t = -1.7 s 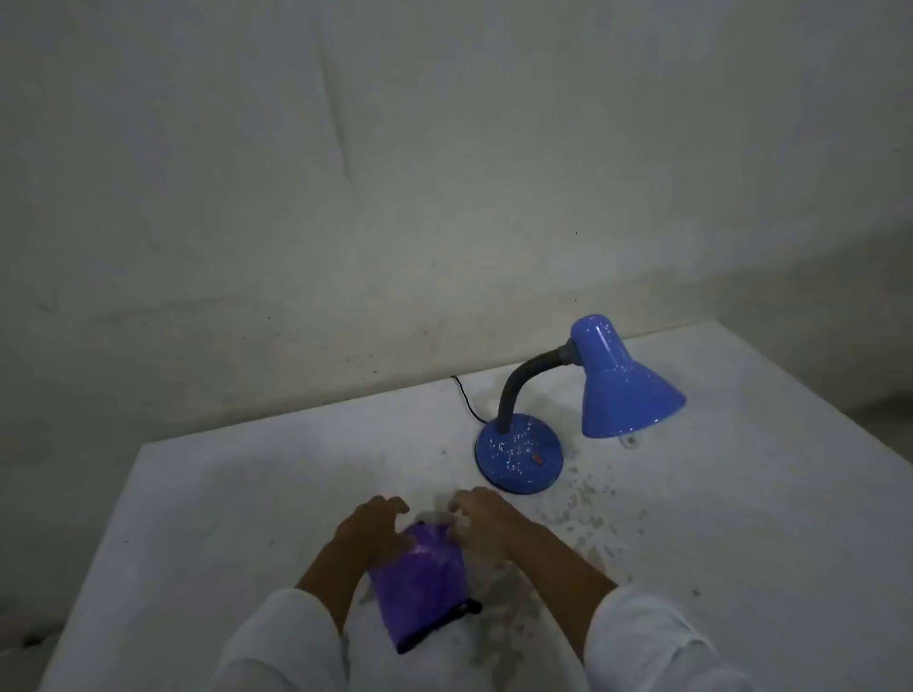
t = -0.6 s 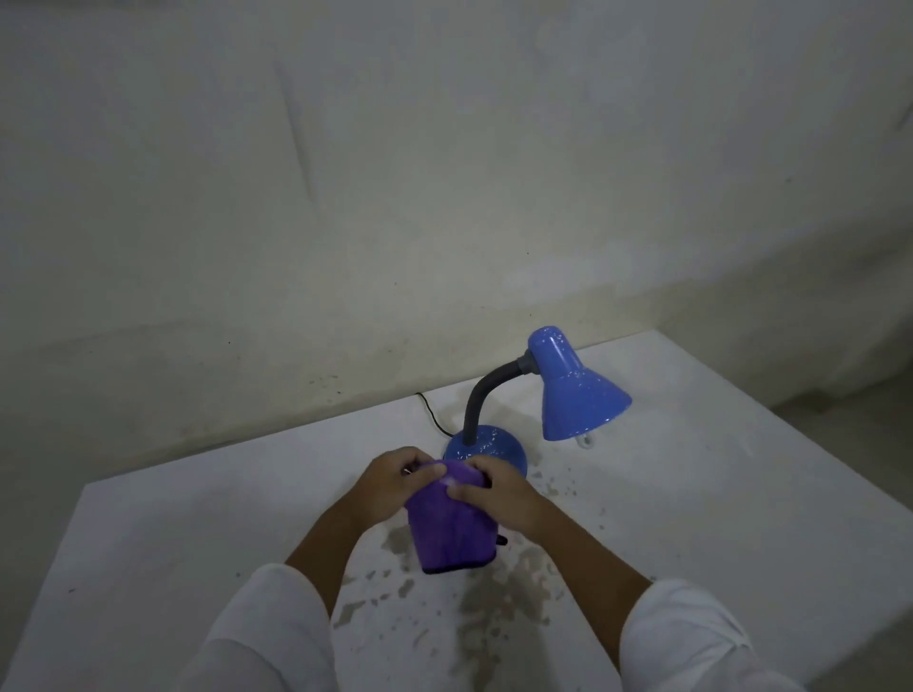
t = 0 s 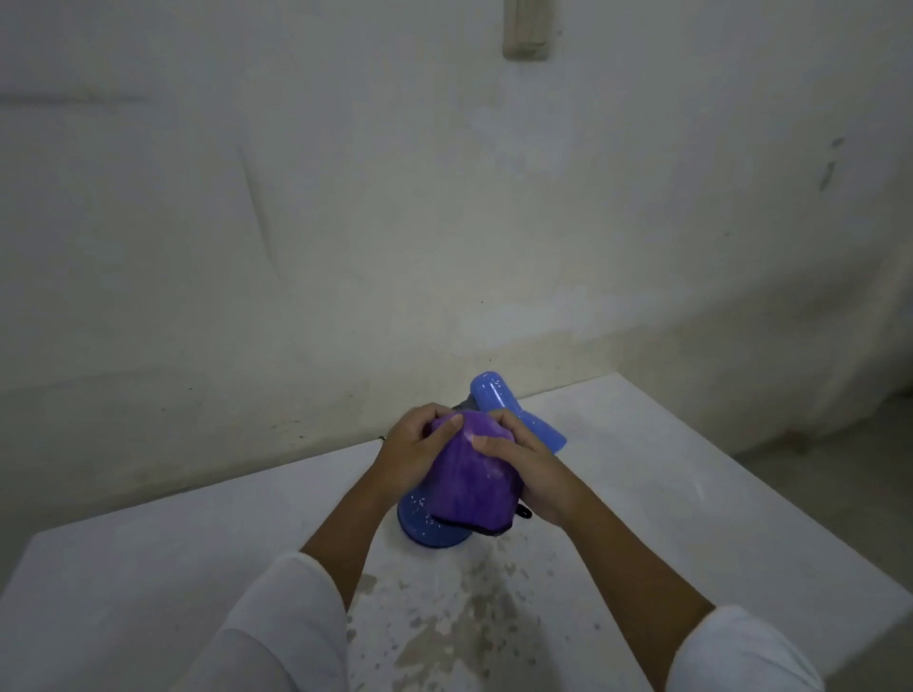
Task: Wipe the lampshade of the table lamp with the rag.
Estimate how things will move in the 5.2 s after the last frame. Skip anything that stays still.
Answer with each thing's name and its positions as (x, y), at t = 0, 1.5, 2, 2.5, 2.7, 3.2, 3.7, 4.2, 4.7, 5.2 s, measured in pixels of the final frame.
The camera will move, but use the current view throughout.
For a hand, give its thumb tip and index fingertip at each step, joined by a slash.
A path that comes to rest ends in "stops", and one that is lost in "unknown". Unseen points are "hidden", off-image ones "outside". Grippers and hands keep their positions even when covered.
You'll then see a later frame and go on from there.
purple rag: (472, 474) (501, 376) (487, 359) (516, 353) (494, 374) (534, 378) (557, 428) (534, 477) (531, 428) (530, 424)
blue gooseneck table lamp: (484, 399) (484, 420) stops
left hand: (459, 413)/(464, 423) (476, 412)/(469, 405) stops
right hand: (468, 441)/(468, 428) (503, 389)/(476, 373) (493, 368)/(468, 356) (516, 359)/(503, 343) (507, 383)/(477, 367) (540, 386)/(513, 376) (557, 421)/(538, 427) (534, 473)/(511, 462) (545, 485)/(515, 467) (542, 442)/(511, 423)

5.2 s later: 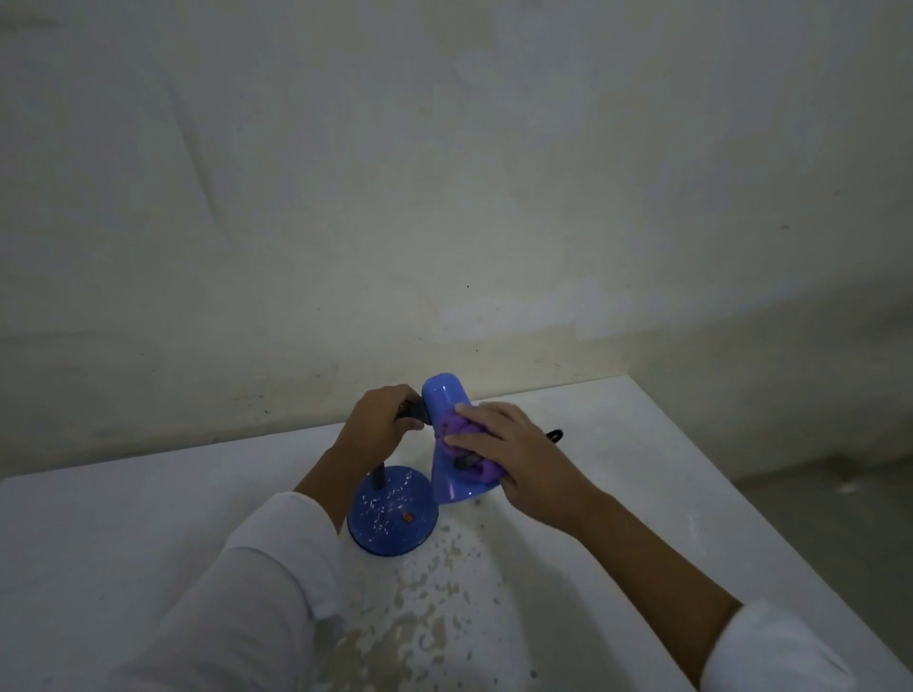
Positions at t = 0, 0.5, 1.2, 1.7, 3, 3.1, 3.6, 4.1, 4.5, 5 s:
purple rag: (471, 447) (544, 433) (525, 472) (504, 427) (500, 437) (518, 471) (479, 400) (522, 429) (548, 470) (537, 452)
left hand: (418, 421)/(417, 409) (421, 421)/(422, 407) (462, 395)/(410, 384) (457, 400)/(424, 406) (446, 384)/(424, 406) (444, 381)/(424, 403) (447, 376)/(423, 401) (451, 373)/(432, 398) (451, 371)/(429, 395) (451, 373)/(424, 391)
right hand: (487, 467)/(451, 441) (557, 454)/(539, 431) (529, 459)/(512, 438) (509, 415)/(489, 387) (517, 442)/(475, 412) (531, 456)/(492, 427) (494, 409)/(456, 380) (538, 417)/(498, 390) (553, 447)/(525, 430) (547, 446)/(517, 423)

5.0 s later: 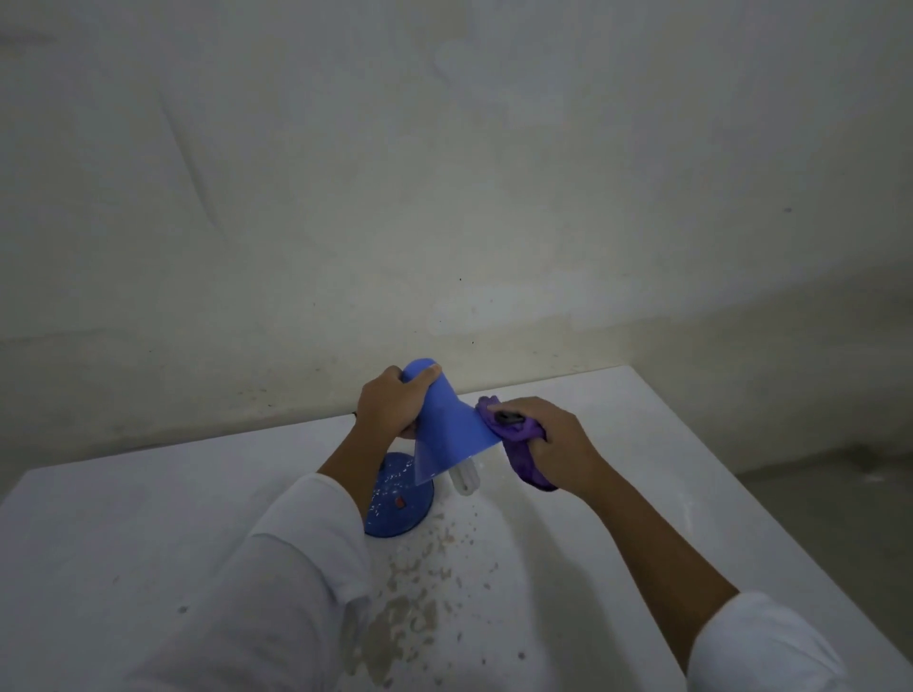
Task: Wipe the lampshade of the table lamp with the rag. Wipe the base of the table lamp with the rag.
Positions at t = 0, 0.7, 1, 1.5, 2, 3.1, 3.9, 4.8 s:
purple rag: (518, 439) (486, 434) (441, 466) (394, 528) (379, 556) (383, 559) (358, 464) (362, 474)
blue gooseneck table lamp: (429, 410) (429, 413) (416, 403) (405, 404) stops
left hand: (435, 363)/(412, 382) (431, 394)/(412, 395) (404, 416)/(410, 433) (369, 476)/(407, 482) (393, 538)/(399, 514) (380, 538)/(372, 527) (354, 466)/(351, 453) (350, 479)/(355, 463)
right hand: (527, 434)/(499, 411) (498, 445)/(480, 412) (441, 475)/(434, 444) (398, 525)/(394, 489) (391, 562)/(384, 508) (413, 562)/(409, 548) (404, 524)/(414, 479) (403, 524)/(415, 480)

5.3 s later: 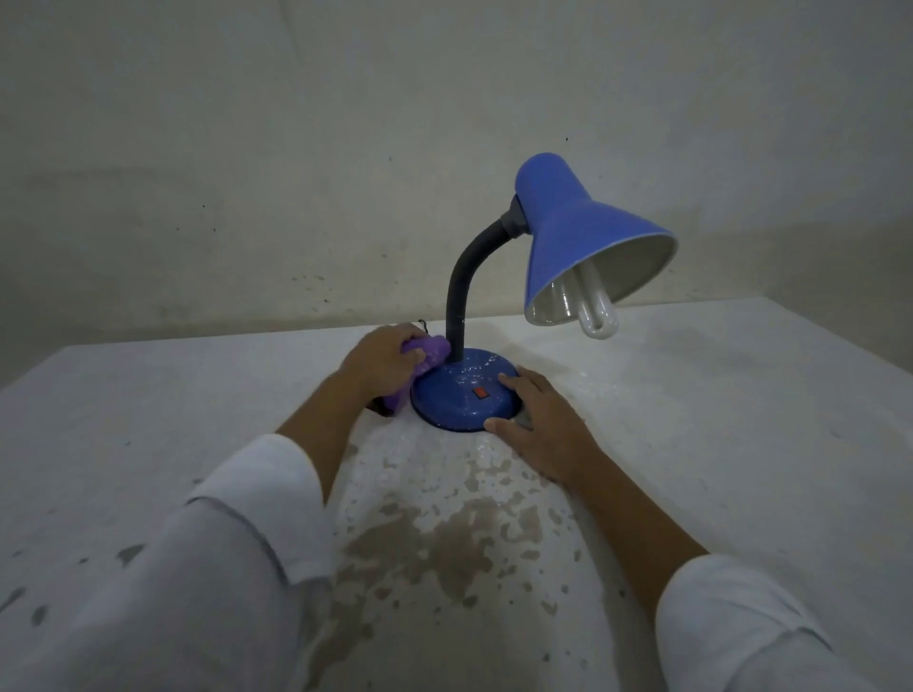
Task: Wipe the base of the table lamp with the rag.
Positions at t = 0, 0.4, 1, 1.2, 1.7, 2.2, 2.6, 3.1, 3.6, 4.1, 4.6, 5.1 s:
purple rag: (422, 360) (464, 386) (449, 395) (452, 434) (408, 364) (404, 387) (396, 404) (429, 406) (453, 443) (498, 455) (541, 448) (553, 464)
left hand: (420, 348)/(423, 337) (458, 382)/(464, 362) (441, 395)/(451, 375) (448, 428)/(466, 411) (401, 352)/(407, 344) (400, 379)/(395, 368) (392, 389)/(390, 374) (424, 404)/(409, 390) (454, 414)/(455, 399) (484, 420)/(484, 406) (543, 449)/(495, 423) (526, 435)/(537, 403)
right hand: (486, 417)/(499, 371) (488, 420)/(500, 374) (489, 420)/(501, 374) (494, 416)/(500, 374) (483, 415)/(492, 371) (480, 416)/(490, 373) (482, 416)/(492, 373) (483, 415)/(492, 373) (526, 404)/(508, 386) (526, 404)/(510, 392) (552, 413)/(555, 410) (555, 453)/(551, 399)

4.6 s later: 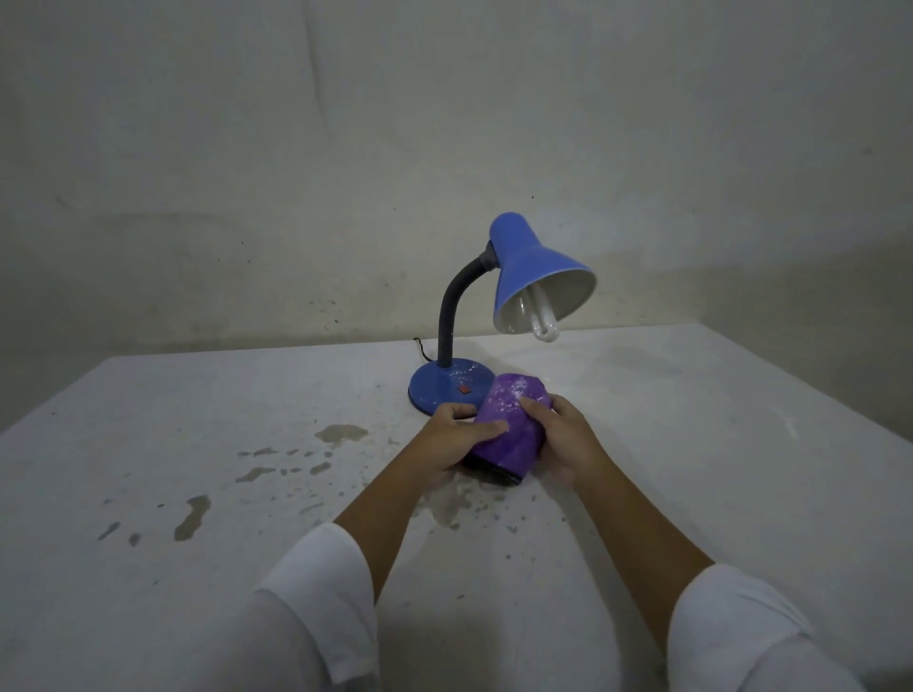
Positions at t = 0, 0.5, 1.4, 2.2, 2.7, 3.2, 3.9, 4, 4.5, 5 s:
purple rag: (509, 425) (518, 436) (469, 350) (496, 379) (484, 383) (479, 359) (445, 374) (451, 372) (459, 373) (462, 361)
left hand: (509, 421)/(475, 409) (498, 413)/(506, 392) (435, 389)/(430, 372) stops
right hand: (517, 399)/(520, 399) (519, 426)/(517, 389) (466, 357)/(467, 338) (513, 379)/(497, 369) (495, 388)/(477, 377) (486, 372)/(478, 347) (457, 380)/(434, 364) (464, 379)/(439, 361) (465, 385)/(447, 362) (467, 365)/(443, 352)

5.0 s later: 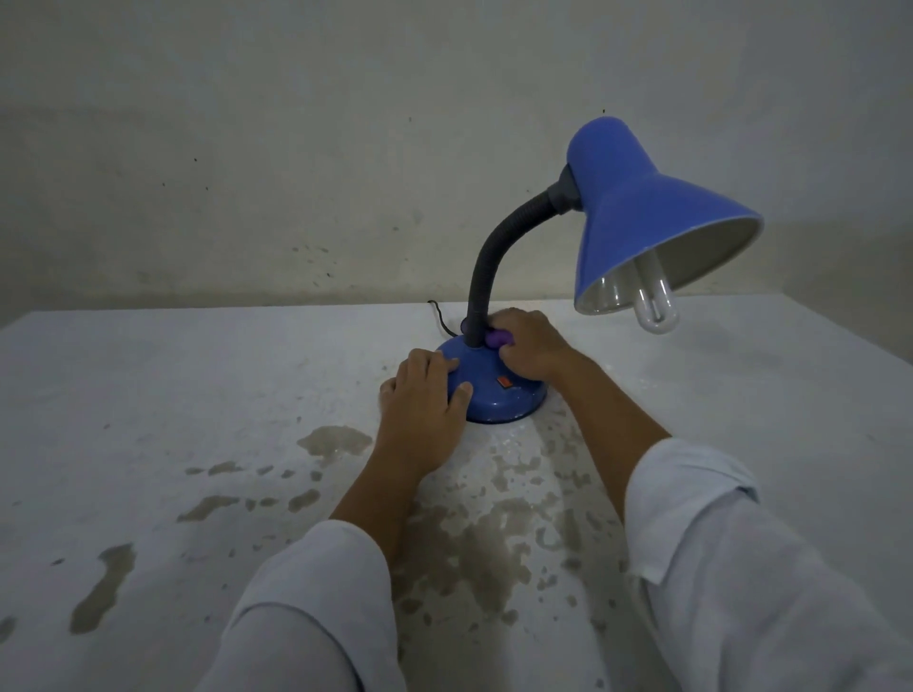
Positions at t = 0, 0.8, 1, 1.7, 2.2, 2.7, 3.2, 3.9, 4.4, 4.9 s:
purple rag: (498, 338) (516, 349) (523, 364) (514, 393) (500, 420) (499, 415) (492, 423) (526, 391) (539, 386) (514, 372)
right hand: (506, 345)/(473, 324) (538, 362)/(507, 330) (549, 387)/(514, 349) (529, 420)/(498, 375) (508, 437)/(476, 405) (516, 429)/(496, 406) (500, 447)/(489, 424) (545, 404)/(514, 372) (547, 398)/(536, 359) (518, 388)/(518, 346)

